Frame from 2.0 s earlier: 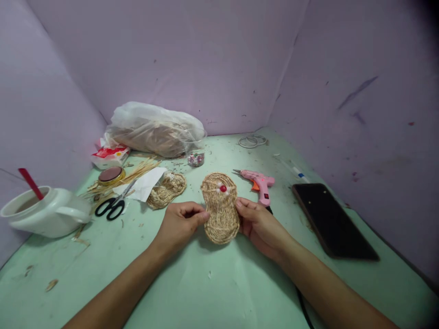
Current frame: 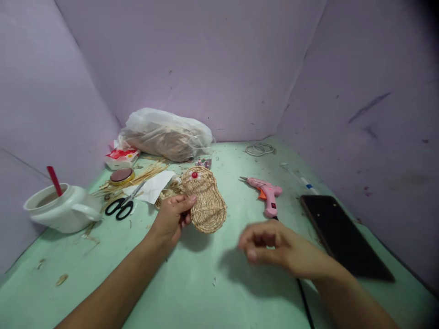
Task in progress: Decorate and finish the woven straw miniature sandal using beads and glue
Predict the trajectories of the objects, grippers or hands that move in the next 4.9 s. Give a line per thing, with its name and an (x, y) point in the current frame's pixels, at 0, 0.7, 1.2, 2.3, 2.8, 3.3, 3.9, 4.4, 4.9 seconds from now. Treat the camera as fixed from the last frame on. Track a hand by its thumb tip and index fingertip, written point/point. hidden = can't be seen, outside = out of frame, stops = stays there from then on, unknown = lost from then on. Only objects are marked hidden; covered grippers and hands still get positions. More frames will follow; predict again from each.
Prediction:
woven straw sandal with red bead: (203, 199) (216, 213) (213, 214) (213, 216) (212, 216) (212, 215) (213, 216) (212, 213) (230, 226)
left hand: (198, 197)/(190, 208) (213, 208)/(206, 220) (221, 232)/(229, 231) (220, 241)/(217, 247) (219, 241)/(216, 247) (220, 241)/(217, 247) (220, 241)/(218, 248) (222, 236)/(219, 243) (223, 232)/(216, 219)
right hand: (251, 253)/(247, 253) (230, 227)/(230, 217) (223, 240)/(222, 220) (229, 224)/(234, 230) (232, 220)/(233, 226) (227, 233)/(228, 224) (228, 225)/(229, 229) (227, 234)/(228, 224) (232, 224)/(229, 220)

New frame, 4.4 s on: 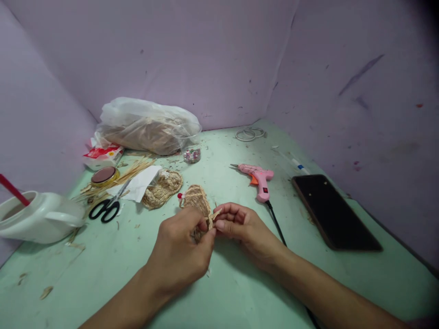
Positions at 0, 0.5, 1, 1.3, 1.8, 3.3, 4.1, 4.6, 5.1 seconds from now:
woven straw sandal with red bead: (198, 207) (218, 217) (217, 219) (221, 222) (218, 222) (225, 219) (224, 216) stops
black-handled scissors: (110, 202) (110, 202) (110, 202) (110, 202) hidden (201, 252) (209, 265) (208, 268) (205, 269)
left hand: (210, 229)/(207, 237) (211, 225)/(204, 211) (217, 226)/(214, 223) (214, 230)/(217, 233) (108, 176)/(116, 171) (196, 261)/(199, 246) (191, 292)/(206, 252) (191, 298)/(206, 258) (189, 298)/(205, 263)
right hand: (215, 226)/(216, 216) (220, 215)/(218, 211) (216, 225)/(214, 223) (218, 226)/(219, 227) (218, 224)/(221, 226) (228, 221)/(231, 222) stops

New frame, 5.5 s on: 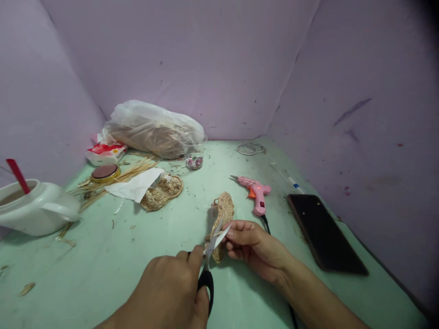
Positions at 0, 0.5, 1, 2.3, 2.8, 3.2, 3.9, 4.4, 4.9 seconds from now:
woven straw sandal with red bead: (221, 225) (220, 225) (221, 226) (211, 219) (207, 223) (205, 219) (206, 220) (205, 218) (205, 213)
black-handled scissors: (206, 263) (206, 263) (105, 176) (107, 197) stops
left hand: (197, 285)/(204, 259) (197, 286)/(210, 259) (107, 182)/(101, 187) (218, 236)/(214, 243) (216, 238)/(220, 247) (213, 238)/(215, 250) (213, 242)/(215, 242) (211, 241)/(223, 239) (178, 209)/(167, 195)
right hand: (223, 233)/(221, 233) (223, 233)/(225, 235) (223, 229)/(225, 229) (215, 255)/(212, 216) (219, 241)/(214, 231) (224, 242)/(214, 234) (225, 241)/(216, 232) (226, 240)/(216, 234) (223, 219)/(222, 219)

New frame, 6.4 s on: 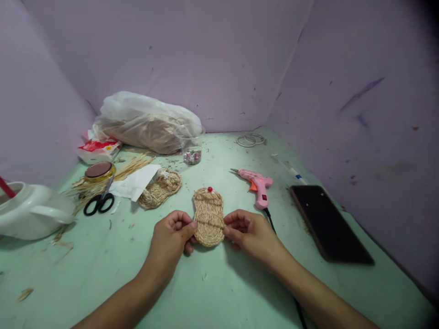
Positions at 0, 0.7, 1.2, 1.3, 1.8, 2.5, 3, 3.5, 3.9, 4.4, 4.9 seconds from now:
woven straw sandal with red bead: (209, 217) (210, 216) (210, 215) (211, 215) (212, 215) (213, 216) (213, 218) (218, 216) (218, 217) (219, 219) (215, 217)
left hand: (200, 221)/(191, 224) (199, 227)/(205, 224) (208, 231)/(218, 229) (207, 231)/(218, 227) (212, 233)/(220, 232) (209, 235)/(218, 239) (207, 235)/(217, 239) (200, 232)/(201, 217) (214, 232)/(212, 228) (210, 231)/(211, 233) (209, 237)/(209, 232)
right hand: (223, 230)/(222, 224) (226, 228)/(225, 204) (218, 228)/(215, 222) (219, 228)/(216, 225) (219, 227)/(217, 229) (221, 229)/(218, 234) (220, 228)/(219, 234) (247, 208)/(242, 205) (239, 227)/(235, 220) (235, 229)/(234, 230) (238, 232)/(232, 227)

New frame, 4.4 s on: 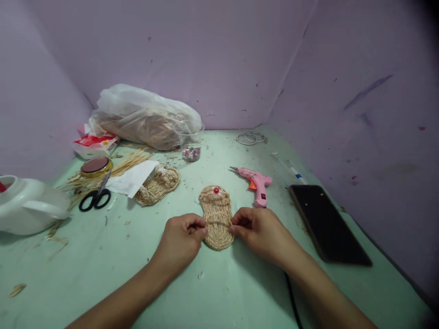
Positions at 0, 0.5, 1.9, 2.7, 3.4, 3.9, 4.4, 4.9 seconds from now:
woven straw sandal with red bead: (217, 218) (212, 215) (212, 217) (224, 205) (232, 211) (211, 214) (211, 230) (211, 232)
left hand: (207, 229)/(208, 231) (205, 235)/(206, 230) (201, 214)/(198, 208) (199, 217)/(198, 220) (208, 228)/(205, 228) (201, 219)/(197, 230) (179, 225)/(184, 226) (179, 224)/(181, 227)
right hand: (233, 228)/(232, 229) (235, 231)/(229, 226) (227, 220)/(225, 214) (232, 209)/(223, 203) (225, 221)/(226, 209) (229, 219)/(221, 209) (248, 200)/(243, 193) (236, 199)/(232, 195)

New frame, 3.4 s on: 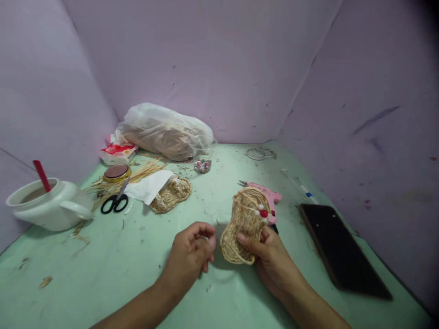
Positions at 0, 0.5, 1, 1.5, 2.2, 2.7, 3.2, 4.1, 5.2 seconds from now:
woven straw sandal with red bead: (244, 226) (224, 226) (222, 242) (223, 244) (227, 244) (220, 233) (220, 232) (214, 230) (228, 217)
left hand: (220, 241)/(217, 240) (213, 231)/(208, 241) (192, 234)/(196, 236) (191, 233)/(193, 237) (200, 258)/(204, 236) (194, 245)/(196, 247) (199, 239)/(197, 248) (204, 226)/(200, 237) (207, 239)/(210, 214)
right hand: (238, 235)/(238, 224) (240, 233)/(232, 223) (259, 216)/(254, 209) (248, 215)/(244, 210) (256, 260)/(240, 227) (262, 215)/(247, 196) (233, 248)/(233, 257) (229, 230)/(225, 233) (231, 218)/(247, 228)

